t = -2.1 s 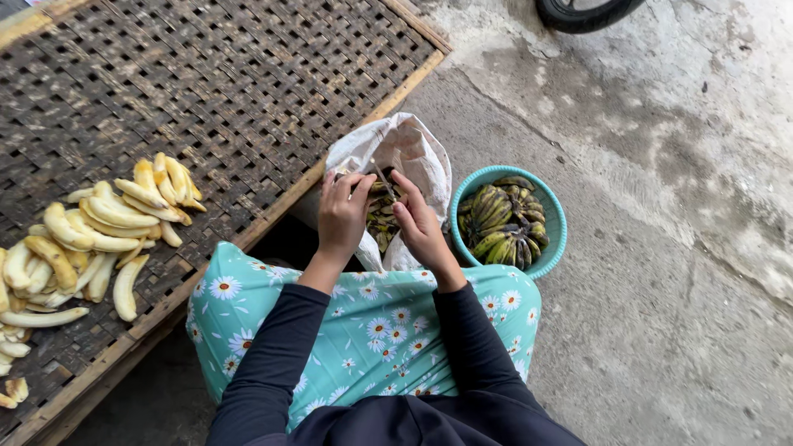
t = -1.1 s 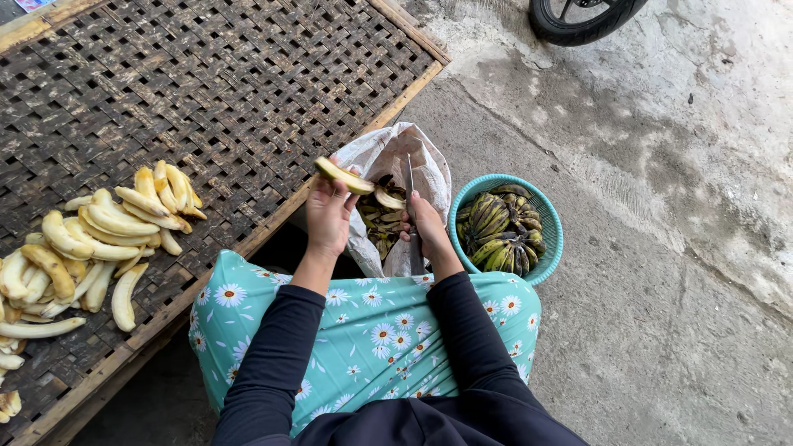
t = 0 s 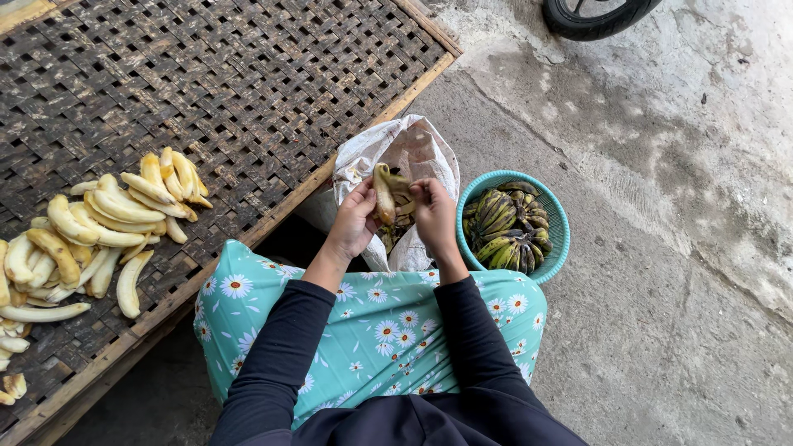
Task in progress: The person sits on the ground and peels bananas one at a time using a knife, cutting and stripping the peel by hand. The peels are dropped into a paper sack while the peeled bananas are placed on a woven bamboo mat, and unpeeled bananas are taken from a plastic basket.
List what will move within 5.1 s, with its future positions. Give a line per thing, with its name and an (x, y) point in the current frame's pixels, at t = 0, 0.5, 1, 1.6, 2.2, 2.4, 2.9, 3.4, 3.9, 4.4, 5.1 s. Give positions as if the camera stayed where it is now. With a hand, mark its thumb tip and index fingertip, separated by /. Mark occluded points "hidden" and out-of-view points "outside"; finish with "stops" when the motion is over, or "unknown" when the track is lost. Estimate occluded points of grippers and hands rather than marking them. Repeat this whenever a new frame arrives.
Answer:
kitchen knife: hidden (412, 178) (431, 186) (447, 192) (426, 189) (426, 191) (375, 210) (358, 227) (355, 214) (420, 197) (344, 229)
small banana: (384, 195) (375, 193) (398, 198) (345, 187) (393, 200) (393, 202) (344, 204) (349, 206) (351, 208) (347, 209) (332, 203)
left hand: (372, 189)/(383, 175) (367, 186)/(380, 179) (392, 201)/(397, 191) (320, 180)/(341, 169) (380, 195)/(387, 188) (378, 191)/(389, 196) (328, 169)/(347, 164) (340, 175)/(365, 161) (344, 174)/(373, 161) (334, 180)/(351, 172) (297, 175)/(319, 168)
right hand: (415, 186)/(414, 188) (412, 194)/(415, 185) (411, 190)/(409, 192) (433, 183)/(430, 180) (405, 193)/(405, 187) (403, 193)/(406, 187) (364, 227)/(368, 198) (367, 241)/(366, 201) (372, 233)/(362, 203) (419, 196)/(422, 169) (359, 241)/(347, 211)

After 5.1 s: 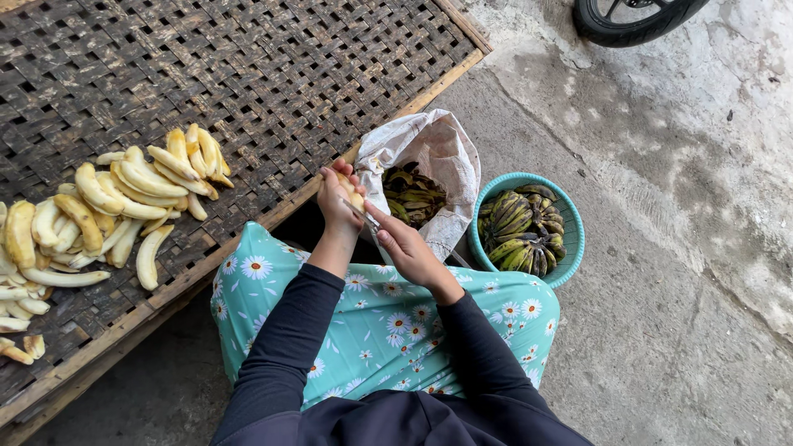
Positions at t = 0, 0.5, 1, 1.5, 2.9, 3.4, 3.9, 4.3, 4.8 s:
kitchen knife: (365, 219) (362, 218) hidden hidden (280, 169) stops
small banana: (351, 192) (350, 190) (371, 196) (379, 187) (157, 160) stops
left hand: (318, 162)/(340, 157) (322, 159)/(341, 154) (349, 167)/(366, 164) (398, 172)/(387, 161) (281, 121)/(259, 101) (319, 125)/(309, 104) (332, 158)/(330, 144) (333, 162)/(331, 149) (338, 153)/(336, 140)
right hand: (377, 233)/(367, 202) (377, 233)/(367, 202) (384, 220)/(381, 189) (403, 206)/(408, 169) (270, 152)/(289, 125) (565, 171)/(572, 161) (549, 232)/(569, 227) (535, 231)/(538, 217) (544, 228)/(548, 218)

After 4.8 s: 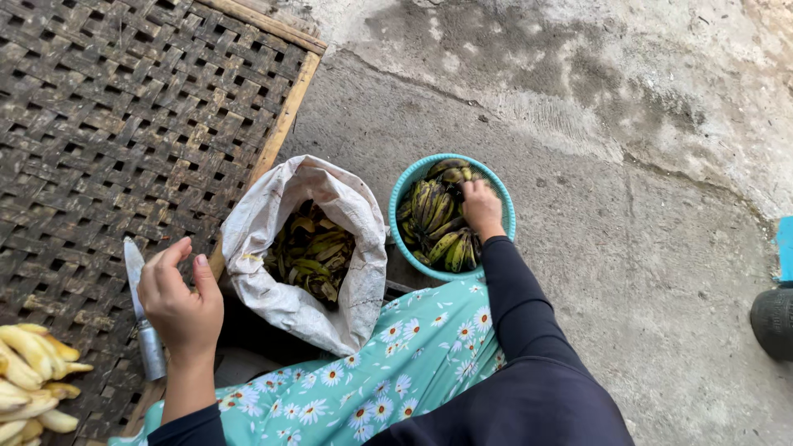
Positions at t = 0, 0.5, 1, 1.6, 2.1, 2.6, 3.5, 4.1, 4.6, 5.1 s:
dark-spotted green banana bunch: (461, 183) (399, 131) (145, 180) (151, 188) (151, 188) (151, 188) (151, 188) (142, 196) (157, 198) (145, 199)
yellow-green banana bunch: (455, 248) (455, 248) (455, 248) (455, 248) (455, 248) (465, 246) (196, 107) (214, 113) stops
left hand: (198, 258)/(185, 248) (183, 252)/(162, 237) (151, 245)/(130, 237) (193, 255)/(166, 240) (185, 268)/(164, 259) (135, 267)/(106, 257) (178, 255)/(152, 243) (158, 247)/(128, 235) (127, 251)/(93, 244) (123, 249)/(90, 240)
right hand: (466, 195)/(466, 184) (437, 131)/(449, 110) (169, 151)/(195, 143) (478, 152)/(484, 147) (472, 228)/(465, 207) (481, 237)/(481, 225) (249, 120)/(237, 111) (176, 171)/(159, 165) (152, 163)/(166, 151) (150, 166)/(158, 149)

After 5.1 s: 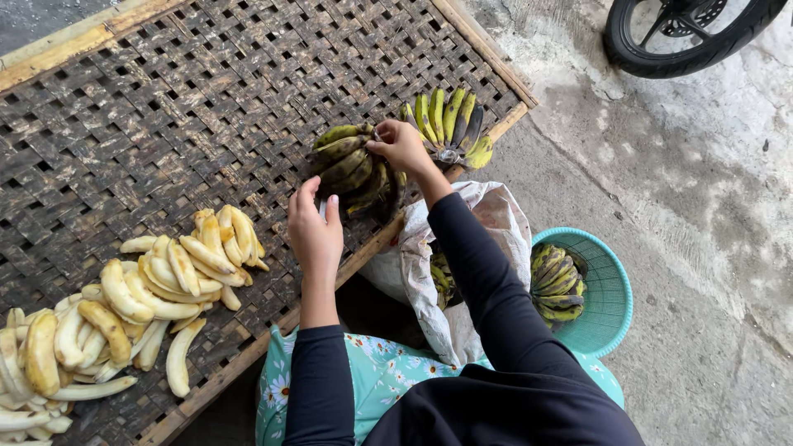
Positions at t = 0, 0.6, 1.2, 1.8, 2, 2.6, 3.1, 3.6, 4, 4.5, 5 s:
kitchen knife: (338, 213) (338, 213) (338, 213) (338, 213) (338, 213) (347, 210) (487, 272) (452, 294) (487, 233) (493, 232) (486, 236)
dark-spotted green banana bunch: (351, 165) (361, 166) (352, 182) (371, 191) stops
small banana: hidden hidden hidden (383, 122) (261, 146) (281, 246) (440, 250) (430, 260) (455, 276) (430, 274) (453, 262)
left hand: (334, 196)/(315, 179) (374, 163)/(334, 111) (416, 158)/(410, 148) (398, 133)/(379, 118) (273, 152)/(275, 145) (295, 235)/(294, 225) (451, 248)/(440, 230) (443, 269)/(426, 242) (454, 290)/(456, 252) (432, 261)/(437, 250) (458, 265)/(456, 249)
right hand: (366, 141)/(375, 131) (358, 135)/(351, 132) (474, 237)/(470, 216) (432, 284)/(435, 276) (358, 266)/(361, 252) (360, 219)/(348, 213) (490, 287)/(500, 251) (460, 305)/(473, 274) (497, 244)/(483, 239) (499, 235)/(484, 233) (466, 263)/(470, 255)

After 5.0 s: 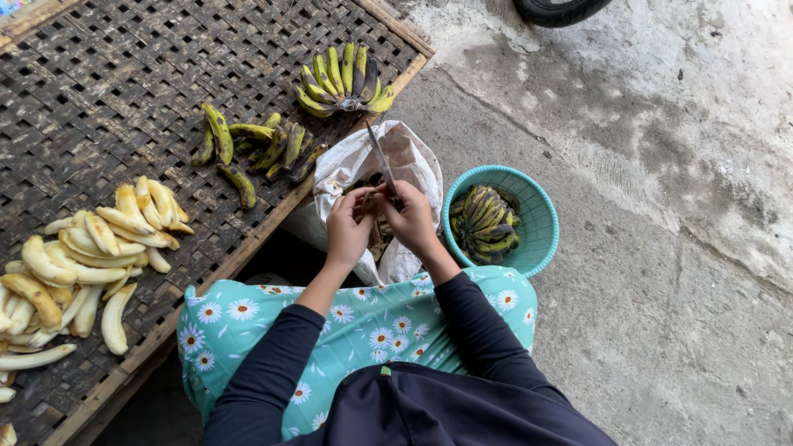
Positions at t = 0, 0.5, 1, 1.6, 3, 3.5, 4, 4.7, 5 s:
kitchen knife: (384, 167) (420, 179) (389, 177) (372, 191) (349, 218) (315, 234) (316, 228) (319, 201) (319, 193)
small banana: (368, 202) (349, 192) (342, 201) (358, 217) (318, 208) (312, 202) (319, 208) (339, 219) (340, 219)
left hand: (376, 205)/(372, 192) (341, 190)/(341, 176) (326, 190)/(328, 184) (360, 210)/(354, 190) (291, 179)/(314, 174) (291, 182)/(308, 170) (299, 186)/(315, 178) (330, 194)/(341, 187) (324, 192)/(344, 184)
right hand: (377, 198)/(380, 191) (409, 188)/(405, 192) (379, 207)/(380, 191) (386, 219)/(382, 215) (365, 228)/(351, 204) (344, 251)/(333, 216) (348, 246)/(337, 212) (355, 233)/(348, 203) (359, 225)/(352, 194)

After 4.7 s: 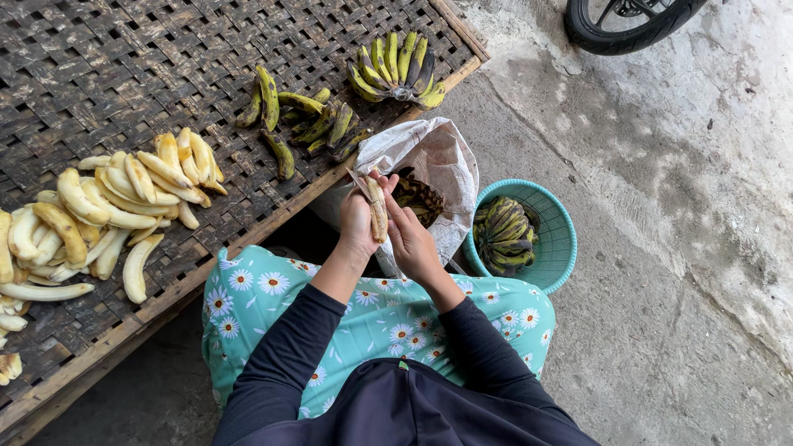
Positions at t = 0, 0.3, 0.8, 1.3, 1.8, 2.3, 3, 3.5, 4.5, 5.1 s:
kitchen knife: (363, 187) (364, 178) (435, 165) (438, 167) (438, 207) (417, 184) (408, 185) (429, 211) (414, 186) (427, 181)
small banana: (377, 208) (380, 209) (288, 153) (250, 178) stops
small dark green banana: (281, 154) (281, 154) (305, 146) (331, 138) (361, 128) (407, 195) (422, 192) (372, 167) (392, 184) (395, 197)
left hand: (364, 180)/(377, 176) (361, 177)/(382, 173) (307, 164)/(281, 153) (292, 140)/(252, 135) (377, 142)/(356, 122) (417, 205)/(413, 184) (407, 195)/(412, 176) (356, 165)/(357, 147) (395, 188)/(402, 187) (392, 184)/(406, 183)
right hand: (387, 224)/(386, 193) (391, 217)/(391, 185) (439, 191)/(457, 155) (440, 196)/(465, 169) (438, 195)/(440, 169) (421, 204)/(431, 168) (414, 205)/(428, 185) (438, 192)/(423, 205) (421, 204)/(421, 175) (425, 198)/(427, 188)

